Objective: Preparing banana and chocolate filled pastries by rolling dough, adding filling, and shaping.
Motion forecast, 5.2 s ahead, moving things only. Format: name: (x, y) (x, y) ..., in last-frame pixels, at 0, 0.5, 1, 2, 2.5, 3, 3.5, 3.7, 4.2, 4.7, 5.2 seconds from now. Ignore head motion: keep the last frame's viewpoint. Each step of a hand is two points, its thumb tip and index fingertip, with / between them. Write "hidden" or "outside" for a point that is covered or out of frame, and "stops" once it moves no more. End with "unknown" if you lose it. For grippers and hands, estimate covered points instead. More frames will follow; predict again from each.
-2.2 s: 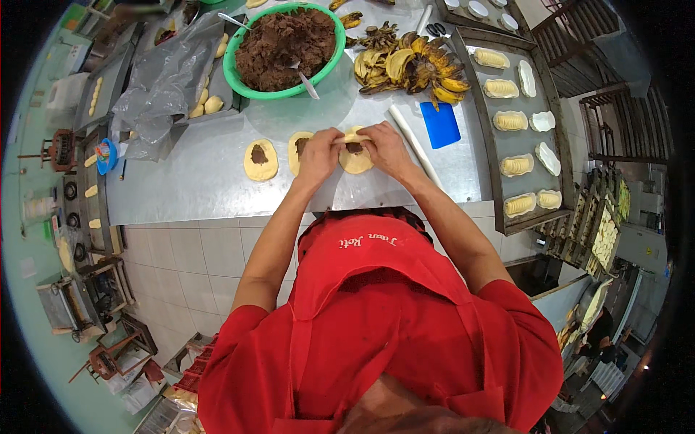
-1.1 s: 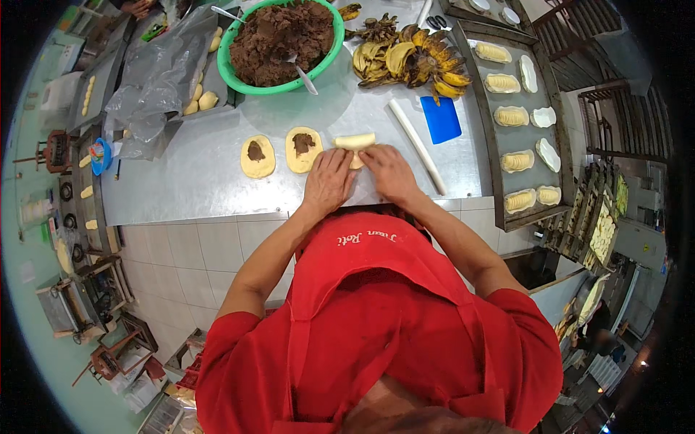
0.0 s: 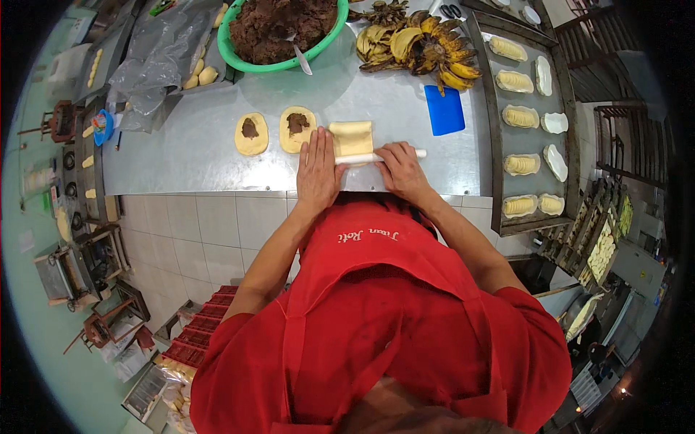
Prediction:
white rolling pin: (369, 157) (397, 80) stops
blue plastic dough scraper: (444, 110) (444, 110) (457, 133) (359, 156) (362, 163) (367, 159) (368, 163) (371, 155) (375, 167) (377, 154) (382, 161)
left hand: (343, 164)/(326, 134) (368, 179)/(367, 148) (346, 186)/(357, 160) (333, 180)/(341, 159) stops
right hand: (379, 166)/(378, 152) (413, 108)/(423, 92) (451, 135)/(472, 139) (354, 168)/(369, 159) (364, 177)/(373, 167) (369, 179)/(378, 170) (373, 181)/(381, 170) (376, 173)/(384, 163) (382, 183)/(389, 174) (384, 169)/(392, 161) (392, 176)/(399, 168)

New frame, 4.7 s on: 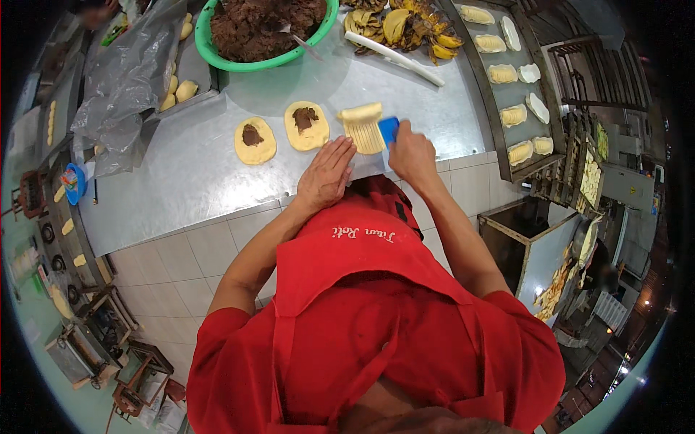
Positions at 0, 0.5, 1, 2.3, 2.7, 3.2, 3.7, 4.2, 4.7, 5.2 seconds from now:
dough piece with chocolate filling: (362, 125) (362, 125) (366, 126) (366, 144) (372, 159) (402, 140) (548, 129) (523, 104) (525, 102) (538, 107)
blue plastic dough scraper: (389, 132) (395, 139) (438, 111) stops
left hand: (348, 168)/(354, 145) (348, 168)/(353, 146) (349, 138)/(348, 116) (361, 178)/(365, 154) (362, 166)/(358, 147) (380, 140)/(381, 131) (384, 138)/(376, 113) (371, 137)/(365, 116) (367, 138)/(362, 119) (362, 151)/(358, 129)
right hand: (398, 145)/(404, 137) (406, 151)/(411, 142) (397, 118)/(395, 95) (390, 163)/(379, 150) (384, 158)/(382, 139) (421, 148)/(417, 135) (555, 137)/(557, 131) (533, 109)/(532, 106) (536, 108)/(540, 100) (419, 99)/(417, 87)

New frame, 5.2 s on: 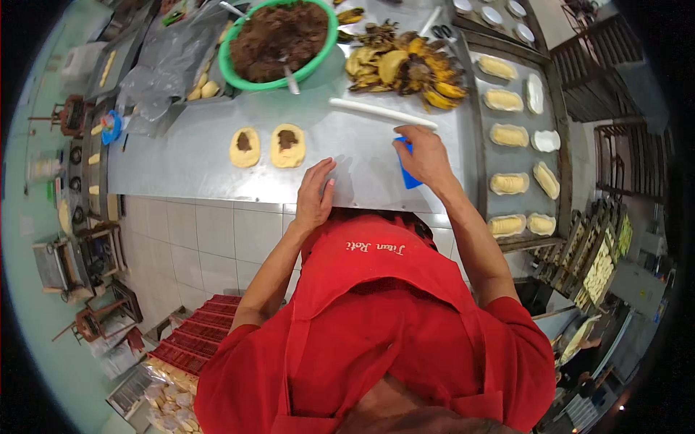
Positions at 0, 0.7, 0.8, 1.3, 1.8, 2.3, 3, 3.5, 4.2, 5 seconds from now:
ripe banana with spotted yellow peel: (439, 100) (434, 99) (435, 97) (420, 133) (387, 121) (354, 137) (348, 136) (343, 140) (355, 129) (368, 113)
peeled banana piece: hidden hidden hidden hidden hidden hidden (336, 132) (344, 157) (327, 140) (308, 162)
left hand: (329, 182)/(330, 161) (370, 117)/(379, 98) (399, 95)/(412, 79) (410, 82)/(422, 74) (390, 146)/(388, 125) (350, 159)/(350, 142) (341, 149)/(344, 133) (341, 146)/(348, 128) (336, 141)/(335, 134) (310, 166)/(307, 157)
right hand: (397, 144)/(399, 131) (435, 103)/(442, 98) (434, 101)/(443, 97) (418, 119)/(404, 131) (390, 130)/(392, 120) (358, 145)/(367, 130) (356, 151)/(355, 158) (350, 154)/(353, 151) (356, 146)/(355, 143) (318, 159)/(321, 159)

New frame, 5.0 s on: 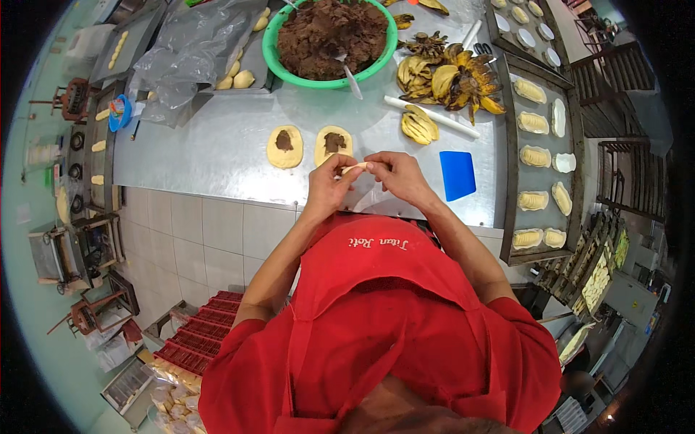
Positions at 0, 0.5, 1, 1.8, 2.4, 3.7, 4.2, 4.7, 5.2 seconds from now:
white rolling pin: (434, 116) (434, 116) (434, 116) (434, 116) (356, 168) (398, 130) stops
blue plastic dough scraper: (457, 175) (457, 175) (457, 175) (457, 175) (457, 175) (450, 178) (336, 190) (329, 196) (334, 183)
peeled banana piece: (356, 167) (335, 135) (338, 138) hidden hidden hidden hidden hidden hidden
left hand: (359, 172)/(355, 162) (326, 139)/(326, 132) (330, 140)/(333, 126) (333, 179)/(336, 160) (322, 164)/(314, 137) (352, 199)/(352, 171) (316, 198)/(323, 177) stops
right hand: (369, 166)/(368, 166) (347, 141)/(344, 130) (348, 144)/(347, 130) (440, 132)/(441, 121) (379, 172)/(371, 159) (452, 173)/(481, 161) (340, 185)/(359, 171) (336, 195)/(351, 182) (345, 183)/(358, 173)

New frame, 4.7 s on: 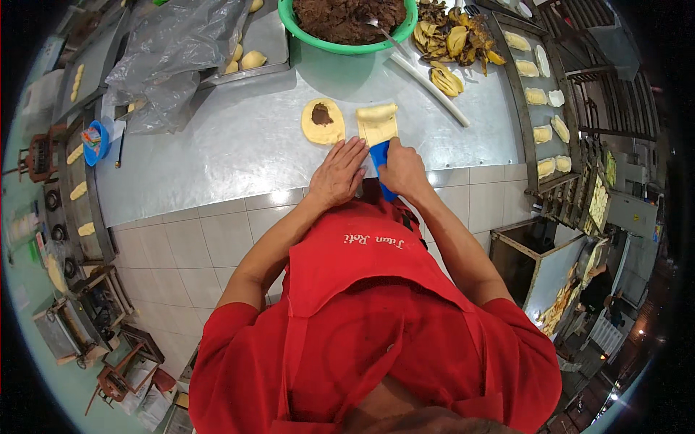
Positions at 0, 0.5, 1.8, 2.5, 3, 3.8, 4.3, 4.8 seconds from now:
dough piece with chocolate filling: (377, 122) (377, 122) (377, 122) (377, 122) (382, 128) (380, 136) (380, 149) (383, 168)
blue plastic dough scraper: (381, 163) (384, 148) (400, 162) (410, 161) (453, 124) stops
left hand: (363, 169)/(367, 145) (365, 171)/(369, 147) (363, 173)/(367, 148) (361, 171)/(367, 148) (373, 137)/(374, 112) (372, 164)/(372, 140) (372, 183)/(378, 162) (370, 175)/(367, 156)
right hand: (382, 161)/(393, 146) (389, 147)/(399, 135) (408, 159)/(413, 151) (415, 160)/(423, 149) (394, 131)/(387, 109) (392, 161)/(385, 142) (395, 176)/(385, 160) (391, 176)/(390, 155)

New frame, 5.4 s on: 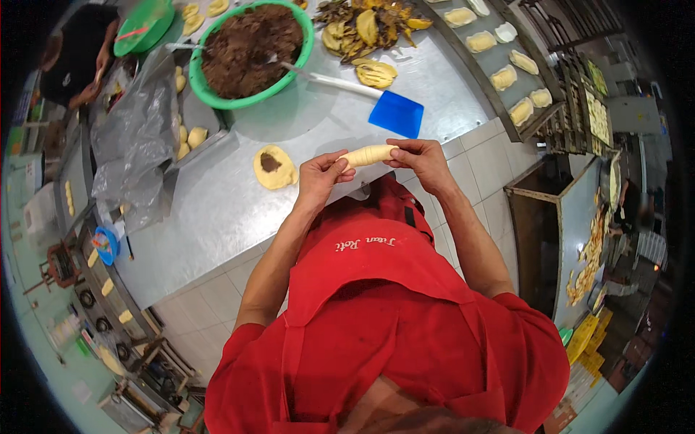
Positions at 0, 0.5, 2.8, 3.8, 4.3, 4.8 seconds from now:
dough piece with chocolate filling: (367, 156) (515, 46) (505, 32) stops
ripe banana with spotted yellow peel: (418, 23) (418, 23) (430, 63) (375, 109) (375, 114) (382, 107)
left hand: (344, 159)/(345, 151) (344, 148)/(337, 132) (382, 44)/(390, 26) (375, 121)/(372, 122) (362, 116)/(359, 108) (367, 108)/(363, 102)
right hand: (392, 150)/(388, 141) (525, 47)/(524, 43) (406, 63)/(409, 78) (373, 128)/(383, 124) (382, 129)/(381, 136) (393, 115)/(383, 124)

